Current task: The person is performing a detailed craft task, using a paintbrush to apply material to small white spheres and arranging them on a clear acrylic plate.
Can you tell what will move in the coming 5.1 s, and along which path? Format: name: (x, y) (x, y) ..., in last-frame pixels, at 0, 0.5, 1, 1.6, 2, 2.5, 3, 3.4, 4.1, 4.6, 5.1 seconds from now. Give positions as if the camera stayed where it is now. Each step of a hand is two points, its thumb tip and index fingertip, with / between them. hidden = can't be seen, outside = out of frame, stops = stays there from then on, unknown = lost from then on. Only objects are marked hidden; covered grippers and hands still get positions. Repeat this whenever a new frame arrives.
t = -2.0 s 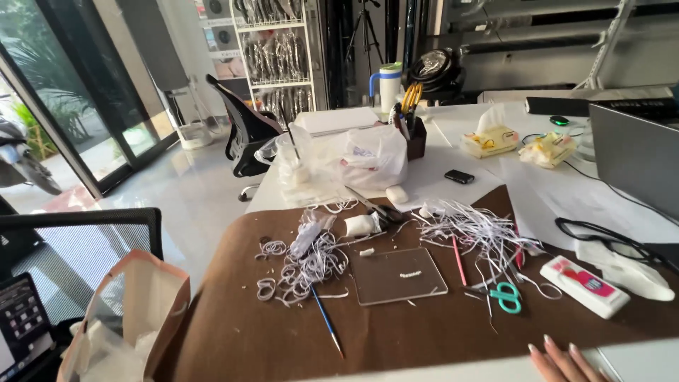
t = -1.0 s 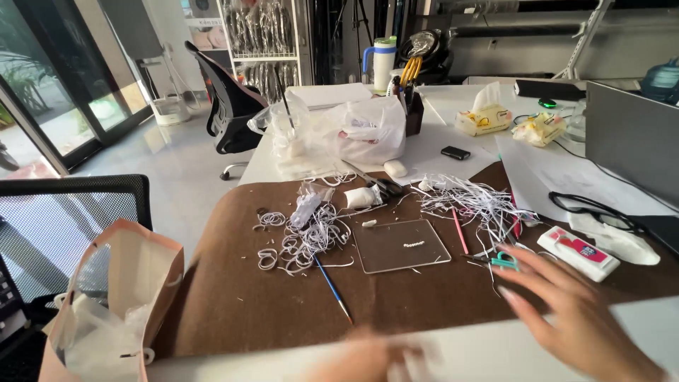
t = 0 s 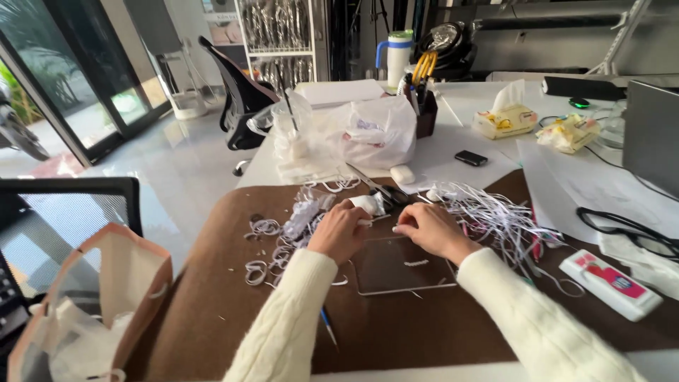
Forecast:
left hand: (366, 228)/(367, 221) (372, 212)/(360, 229) (381, 227)/(387, 225) (374, 231)/(378, 228) (371, 232)/(374, 230) (373, 231)/(367, 237) (382, 242)/(370, 242) (378, 228)/(364, 236) (362, 226)/(360, 235) (366, 229)/(360, 234) (369, 237)/(354, 245)
right hand: (398, 228)/(401, 226) (415, 210)/(417, 212) (409, 212)/(409, 198) (394, 227)/(392, 221) (409, 224)/(402, 218) (442, 244)/(443, 239) (426, 263)/(440, 256) (473, 244)/(457, 231) (520, 262)/(529, 262) (530, 266)/(547, 253) (596, 194)/(598, 196)

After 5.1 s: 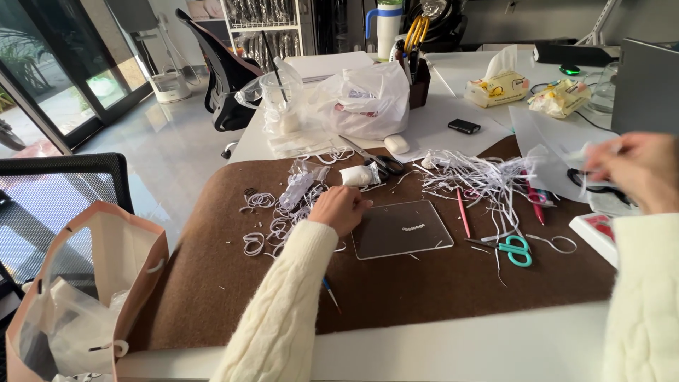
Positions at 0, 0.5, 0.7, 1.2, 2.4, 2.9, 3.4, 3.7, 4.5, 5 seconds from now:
short string of small white beads: (413, 227) (413, 227) (413, 227) (413, 227) (413, 227) (419, 217) (415, 197) stops
slim metal craft tool: (594, 155) (467, 157) (437, 177) (463, 189) (454, 196) (463, 182) (469, 175) stops
left hand: (369, 203)/(354, 212) (386, 167)/(402, 184) (407, 189)/(408, 201) (321, 197)/(317, 195) (409, 216)/(408, 213) (422, 221)/(419, 217) (419, 194)/(419, 193) (420, 193)/(419, 196) (422, 199)/(420, 202) (423, 198)/(420, 202)
right hand: (591, 150)/(593, 153) (498, 141)/(495, 143) (460, 159)/(456, 160) (450, 183)/(454, 192) (444, 189)/(448, 197) (449, 175)/(451, 184) (450, 171)/(450, 173) (450, 170)/(447, 175) (449, 174)/(447, 176) (446, 176)/(447, 179)

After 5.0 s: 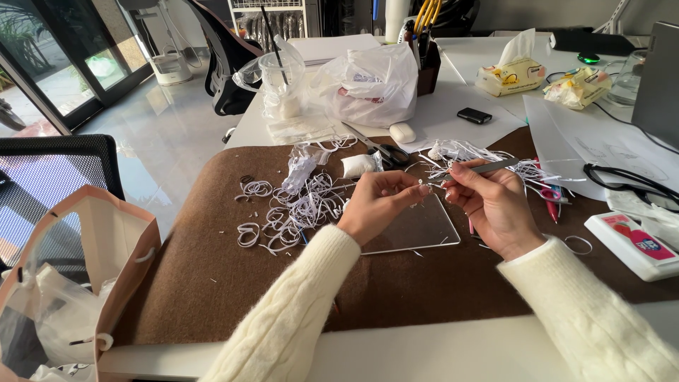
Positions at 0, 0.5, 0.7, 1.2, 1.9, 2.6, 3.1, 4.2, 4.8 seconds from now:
short string of small white beads: (421, 193) (421, 194) (420, 194) (420, 194) (421, 194) (421, 195) (422, 196) (400, 213) (394, 210)
left hand: (428, 191)/(425, 195) (430, 191)/(426, 196) (430, 189)/(427, 195) (429, 188)/(427, 194) (429, 190)/(427, 196) (430, 191)/(428, 197) (429, 190)/(427, 196) (398, 211)/(399, 207) (393, 217)/(400, 201)

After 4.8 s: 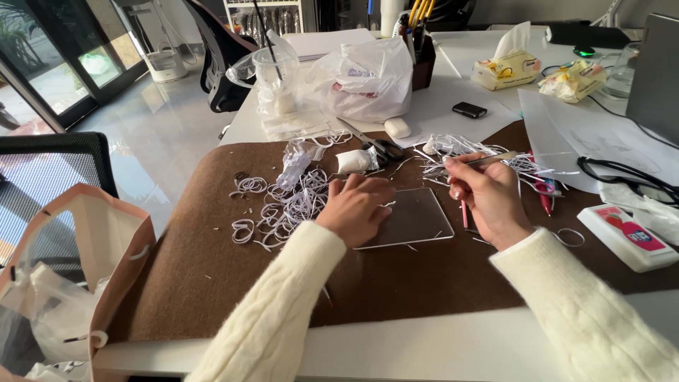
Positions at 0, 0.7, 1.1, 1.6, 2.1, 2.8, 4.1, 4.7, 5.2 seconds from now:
slim metal craft tool: (478, 162) (476, 164) (464, 168) (461, 170) (463, 169) (458, 170) (434, 185) (435, 191) (436, 195)
left hand: (388, 212)/(394, 196) (387, 225)/(392, 203) (400, 231)/(395, 198) (389, 225)/(382, 201) (376, 216)/(382, 206) (372, 208)/(369, 205) (382, 203)/(379, 202) (378, 208)/(374, 204) (382, 212)/(377, 212)
right hand: (446, 161)/(450, 162) (441, 165)/(444, 166) (438, 166)/(443, 165) (437, 168)/(440, 167) (438, 168)/(439, 167) (437, 166)/(426, 174) (412, 197)/(398, 185) (408, 211)/(400, 208) (408, 213)/(406, 211)

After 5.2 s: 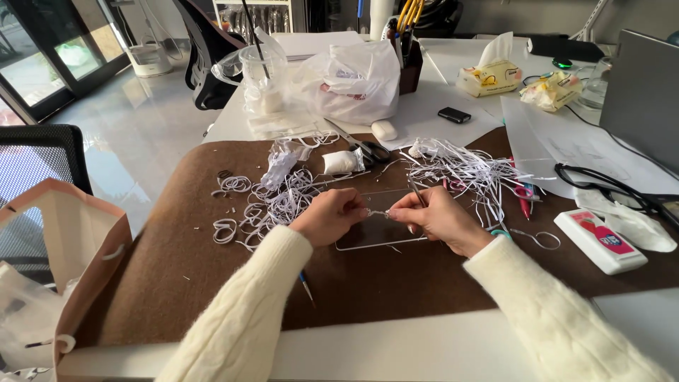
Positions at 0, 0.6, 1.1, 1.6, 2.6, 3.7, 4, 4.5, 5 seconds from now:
slim metal craft tool: (419, 197) (409, 202) (407, 202) (406, 200) (402, 247) (407, 240) stops
left hand: (366, 213)/(362, 213) (367, 222)/(361, 221) (362, 210)/(361, 207) (369, 245)/(375, 217) (373, 247)/(373, 215) (372, 240)/(367, 209) (379, 243)/(374, 207) (375, 240)/(372, 210) (373, 239)/(371, 210)
right hand: (392, 215)/(390, 212) (389, 224)/(389, 220) (390, 222)/(392, 225) (395, 218)/(396, 224) (402, 240)/(384, 214) (403, 234)/(391, 209) (400, 236)/(384, 209) (405, 239)/(385, 211) (403, 242)/(387, 213)

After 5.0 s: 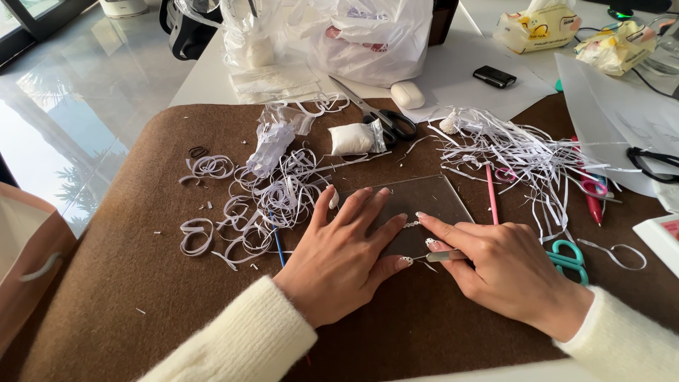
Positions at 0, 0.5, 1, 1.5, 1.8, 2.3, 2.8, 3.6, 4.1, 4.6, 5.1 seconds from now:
slim metal craft tool: (442, 256) (447, 255) (446, 255) (448, 247) (447, 247) (425, 246) (426, 245) (465, 220) (452, 246) (454, 245) (478, 204)
left hand: (408, 263)/(402, 216) (404, 260)/(397, 208) (399, 257)/(398, 215) (407, 253)/(401, 215) (406, 254)/(398, 215) (400, 254)/(388, 223) (410, 263)/(392, 224) (412, 266)/(391, 223) (421, 276)/(407, 225) (419, 272)/(406, 225) (397, 241)/(389, 196)
right hand: (441, 256)/(421, 216) (446, 252)/(419, 217) (444, 252)/(416, 217) (451, 250)/(420, 208) (451, 250)/(420, 208) (433, 251)/(402, 216) (445, 255)/(401, 217) (467, 236)/(420, 206) (473, 255)/(414, 220) (472, 255)/(415, 220) (491, 219)/(471, 181)

